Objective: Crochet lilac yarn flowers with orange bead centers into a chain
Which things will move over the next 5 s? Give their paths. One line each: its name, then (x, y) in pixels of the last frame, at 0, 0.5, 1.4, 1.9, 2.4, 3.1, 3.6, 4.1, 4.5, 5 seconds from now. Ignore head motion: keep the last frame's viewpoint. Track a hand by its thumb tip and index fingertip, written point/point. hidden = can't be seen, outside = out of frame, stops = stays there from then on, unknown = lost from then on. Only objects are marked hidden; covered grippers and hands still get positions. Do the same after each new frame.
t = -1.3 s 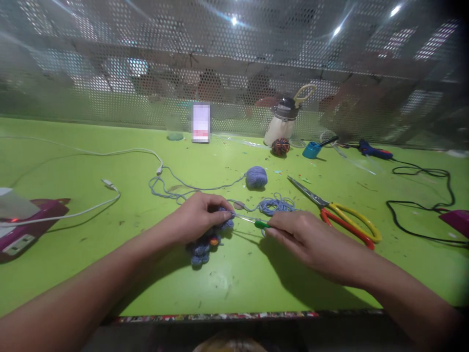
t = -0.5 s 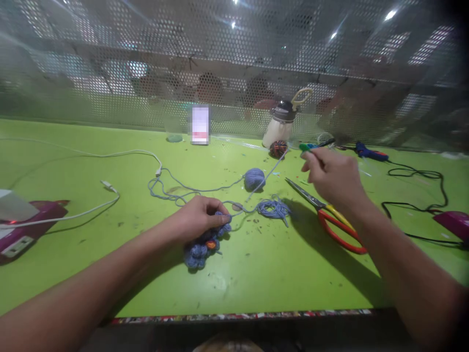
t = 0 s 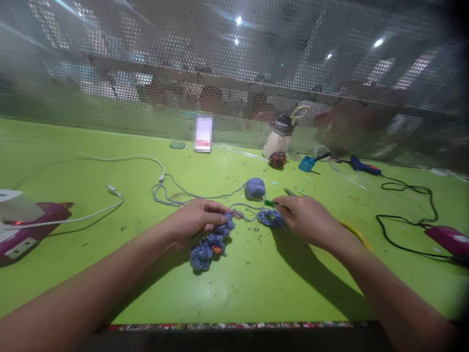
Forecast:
lilac crocheted flower chain with orange bead: (214, 244) (215, 243) (225, 232) (241, 233) (241, 235) (236, 237) (225, 246) (220, 243) (220, 242) (224, 241)
green-handled crochet hook: (269, 203) hidden hidden hidden hidden hidden (308, 261) stops
left hand: (232, 220)/(235, 216) (234, 220)/(231, 216) (239, 208)/(234, 207) (249, 214)/(247, 212) (247, 248)/(244, 230) (246, 279)/(233, 238) (225, 289)/(215, 236) (218, 286)/(206, 230) (217, 289)/(214, 266) (189, 252)/(188, 261)
right hand: (280, 206)/(278, 214) (236, 215)/(235, 220) (238, 202)/(247, 211) (246, 203)/(253, 210) (245, 201)/(249, 206) (235, 202)/(243, 212) (225, 218)/(232, 228) (226, 252)/(218, 208) (226, 242)/(220, 211) (233, 243)/(225, 211)

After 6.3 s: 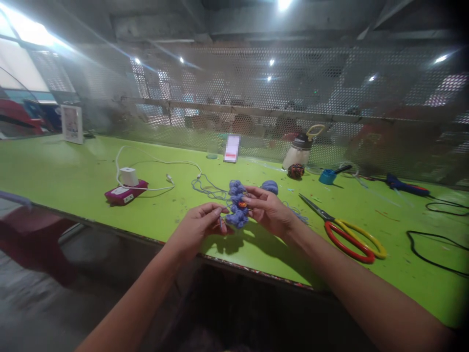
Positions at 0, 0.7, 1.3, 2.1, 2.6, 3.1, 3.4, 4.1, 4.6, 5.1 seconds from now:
lilac crocheted flower chain with orange bead: (238, 204) (235, 208) (230, 197) (229, 193) (228, 191) (227, 190) (223, 197) (218, 208) (225, 191) (232, 194)
left hand: (228, 209)/(231, 213) (244, 210)/(246, 206) (236, 196)/(236, 193) (230, 189)/(228, 190) (229, 187)/(228, 188) (228, 187)/(226, 186) (226, 194)/(224, 190) (224, 206)/(225, 203) (226, 188)/(225, 186) (232, 188)/(226, 187)
right hand: (243, 200)/(241, 189) (239, 205)/(237, 193) (244, 188)/(244, 200) (236, 205)/(235, 202) (237, 212)/(235, 202) (240, 208)/(238, 203) (248, 196)/(250, 193) (265, 184)/(264, 181) (233, 205)/(230, 202) (234, 208)/(234, 207)

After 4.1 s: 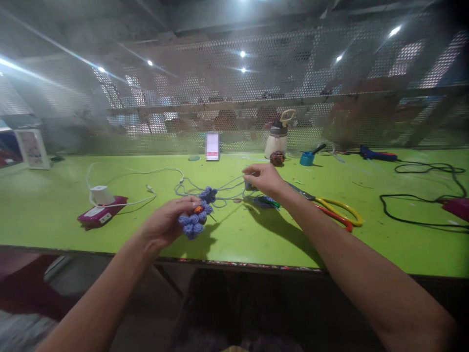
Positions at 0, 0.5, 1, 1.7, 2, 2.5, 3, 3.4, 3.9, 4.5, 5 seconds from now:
lilac crocheted flower chain with orange bead: (199, 211) (202, 193) (208, 195) (209, 200) (211, 198) (210, 200) (209, 205) (213, 209) (219, 207) (221, 217) (223, 217)
left hand: (203, 207)/(203, 204) (203, 189)/(201, 187) (207, 188)/(202, 188) (208, 191)/(202, 180) (212, 187)/(205, 174) (211, 189)/(209, 180) (216, 209)/(213, 187) (215, 215)/(215, 194) (217, 213)/(219, 193) (226, 223)/(228, 205) (223, 205)/(227, 204)
right hand: (244, 178)/(243, 175) (210, 205)/(208, 203) (212, 208)/(214, 207) (213, 217)/(217, 216) (215, 218)/(223, 217) (213, 212)/(216, 219) (211, 211)/(214, 213) (209, 221)/(217, 218) (222, 199)/(222, 212) (220, 210)/(221, 210) (223, 210)/(223, 212)

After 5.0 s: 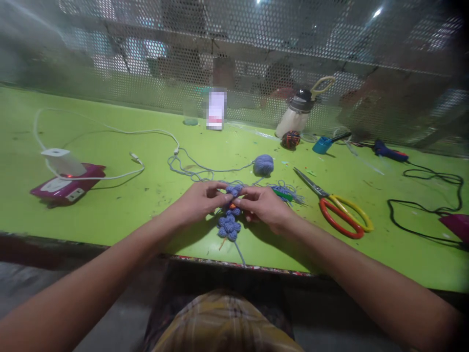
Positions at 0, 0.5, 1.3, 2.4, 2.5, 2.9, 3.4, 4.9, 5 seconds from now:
left hand: (234, 197)/(236, 192) (235, 199)/(230, 189) (234, 202)/(232, 194) (228, 193)/(230, 186) (238, 190)/(236, 181) (239, 190)/(233, 175) (236, 184)/(233, 177) (238, 184)/(237, 173) (238, 186)/(236, 173)
right hand: (232, 202)/(231, 203) (234, 219)/(230, 202) unknown

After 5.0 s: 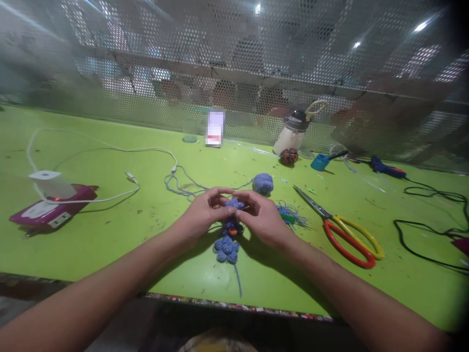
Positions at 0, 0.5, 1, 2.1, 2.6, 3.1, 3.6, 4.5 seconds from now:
lilac crocheted flower chain with orange bead: (231, 231) (230, 231) (239, 231) hidden (241, 304) (229, 249) (227, 251) (226, 259)
right hand: (234, 209)/(233, 197) (231, 194)/(239, 208) (234, 178)/(237, 186) unknown

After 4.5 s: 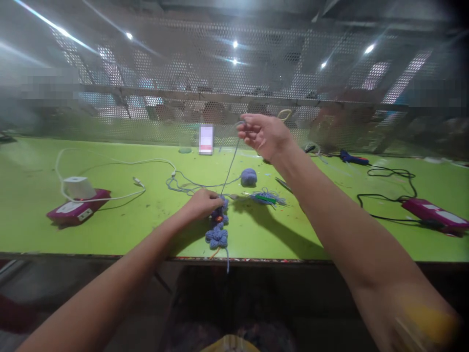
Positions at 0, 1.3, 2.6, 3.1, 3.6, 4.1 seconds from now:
left hand: (222, 204)/(214, 209) (219, 205)/(218, 208) (215, 204)/(215, 207) (216, 218)/(217, 224) (215, 221)/(216, 224) (210, 203)/(208, 210)
right hand: (246, 122)/(242, 120) (225, 209)/(235, 215) (234, 198)/(231, 200) (228, 215)/(224, 220) (225, 216)/(222, 221) (234, 197)/(231, 202)

